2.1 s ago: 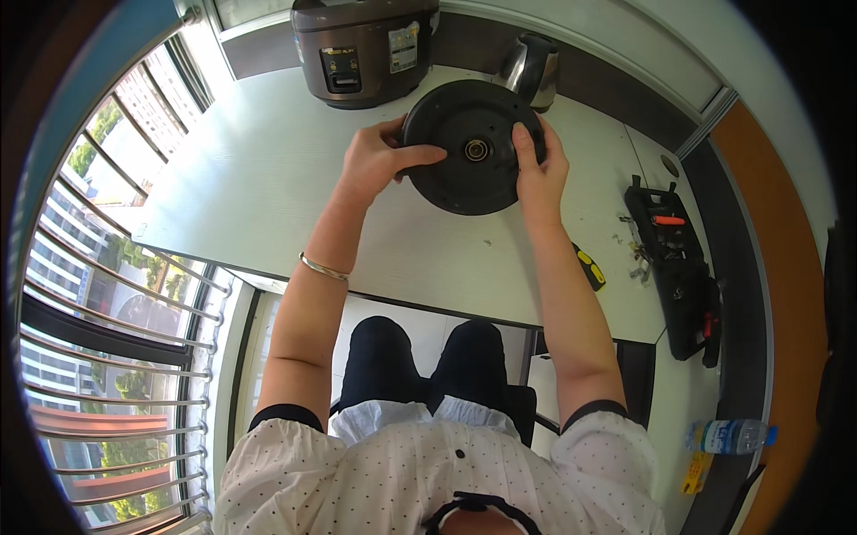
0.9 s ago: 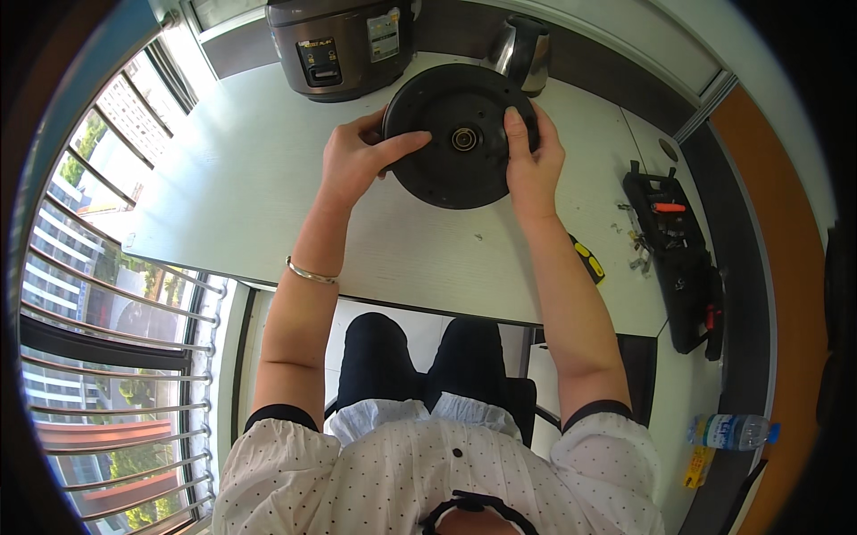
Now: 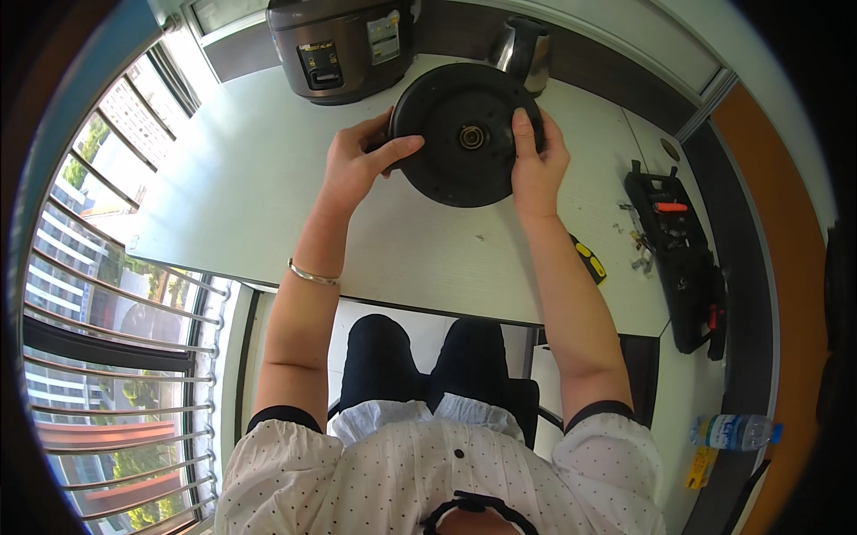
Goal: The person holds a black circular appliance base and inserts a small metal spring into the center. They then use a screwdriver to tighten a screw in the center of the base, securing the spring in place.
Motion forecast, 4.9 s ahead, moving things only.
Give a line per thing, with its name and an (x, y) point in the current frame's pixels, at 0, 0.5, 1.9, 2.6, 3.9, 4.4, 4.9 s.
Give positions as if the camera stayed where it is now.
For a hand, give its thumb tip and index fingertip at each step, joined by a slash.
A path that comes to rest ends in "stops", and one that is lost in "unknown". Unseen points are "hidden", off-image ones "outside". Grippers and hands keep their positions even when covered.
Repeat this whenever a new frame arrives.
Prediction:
left hand: (417, 137)/(407, 121) (410, 132)/(405, 120) (416, 145)/(402, 132) (417, 138)/(407, 130) (418, 152)/(406, 131) stops

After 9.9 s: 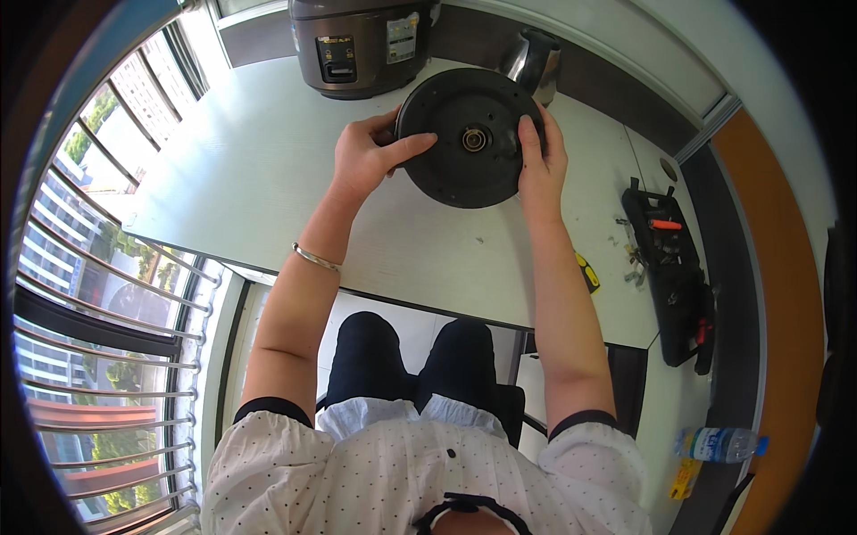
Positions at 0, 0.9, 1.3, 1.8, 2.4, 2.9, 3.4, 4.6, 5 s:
right hand: (523, 118)/(527, 100) (520, 114)/(524, 99) (520, 117)/(525, 102) (518, 120)/(524, 103) (519, 122)/(524, 105) (520, 122)/(523, 108) (518, 127)/(530, 111) (482, 245)/(481, 238) (489, 246)/(487, 241)

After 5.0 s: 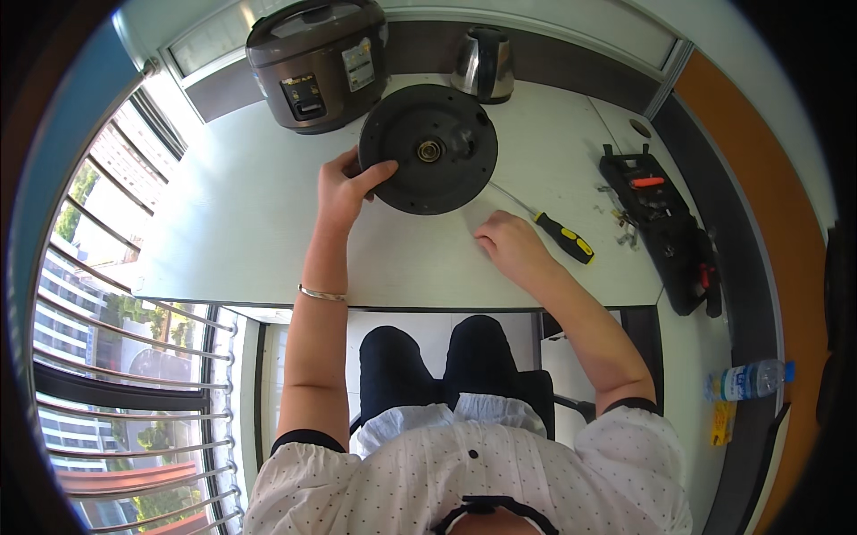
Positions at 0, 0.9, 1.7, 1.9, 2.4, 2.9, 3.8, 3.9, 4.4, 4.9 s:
electric kettle with black circular base: (428, 148) (435, 150) (438, 148) (438, 149) (440, 149) (441, 152) (434, 155) (433, 152) (437, 179) (449, 204)
small metal screw: hidden (455, 133) (448, 126) (449, 125) (447, 125) (455, 131) (447, 134) (447, 133) (453, 154) (471, 191)
left hand: (393, 165)/(386, 155) (401, 167)/(388, 146) (406, 169)/(384, 148) (407, 168)/(387, 147) (408, 169)/(385, 147) (410, 170)/(383, 145) (408, 151)/(385, 160) (411, 149)/(385, 153) (411, 175)/(384, 189) (428, 205)/(384, 185)
right hand: (483, 241)/(480, 238) (463, 134)/(466, 132) (454, 128)/(460, 125) (454, 128)/(460, 125) (453, 129)/(461, 124) (460, 123)/(479, 90) (454, 123)/(472, 102) (456, 123)/(475, 103) (461, 144)/(481, 118) (482, 201)/(493, 187)

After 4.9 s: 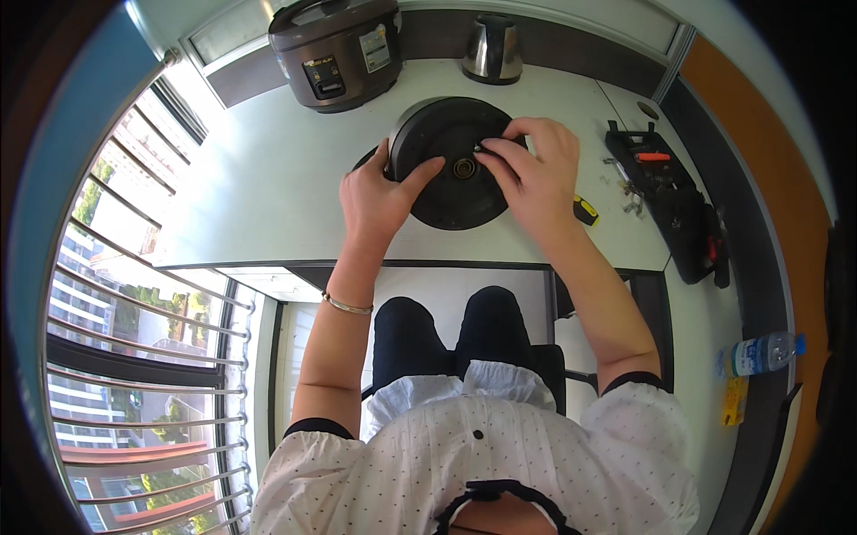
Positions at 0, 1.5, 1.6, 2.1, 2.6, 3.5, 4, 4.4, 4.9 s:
electric kettle with black circular base: (458, 163) (440, 152) stops
small metal screw: (477, 148) hidden hidden (509, 193) stops
left hand: (439, 162)/(400, 149) (410, 152)/(394, 164) (411, 149)/(395, 163) (409, 152)/(391, 159) (408, 157)/(390, 163) (404, 168)/(395, 160) (398, 173)/(397, 154) (397, 166)/(395, 152) (393, 182)/(389, 151)
right hand: (487, 156)/(495, 142) (517, 193)/(517, 189) (517, 186)/(519, 177) (457, 121)/(468, 84) (454, 118)/(456, 88) (462, 115)/(465, 89) (467, 115)/(470, 89) (468, 113)/(472, 94) (462, 116)/(467, 98)

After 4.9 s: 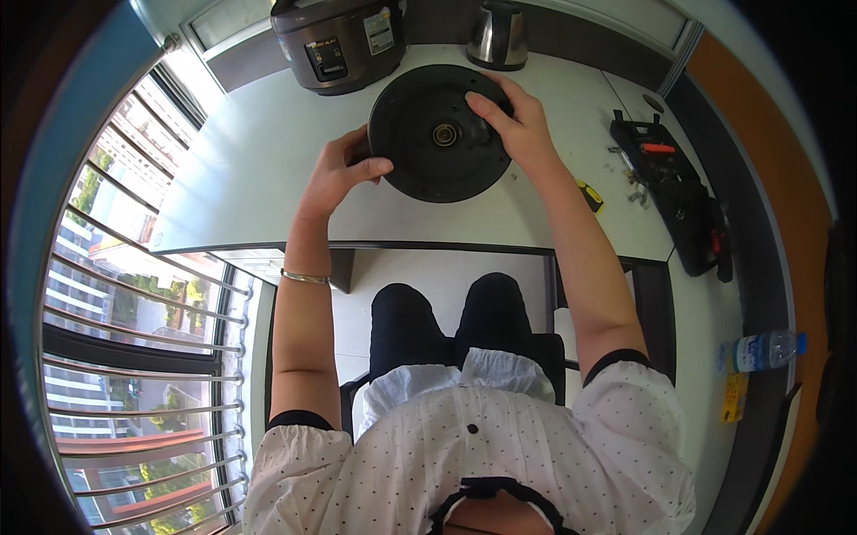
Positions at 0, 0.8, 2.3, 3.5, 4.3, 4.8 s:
left hand: (395, 161)/(391, 131) (390, 162)/(390, 138) (405, 146)/(395, 142) (410, 145)/(394, 146) (425, 114)/(404, 132) (418, 117)/(402, 128)

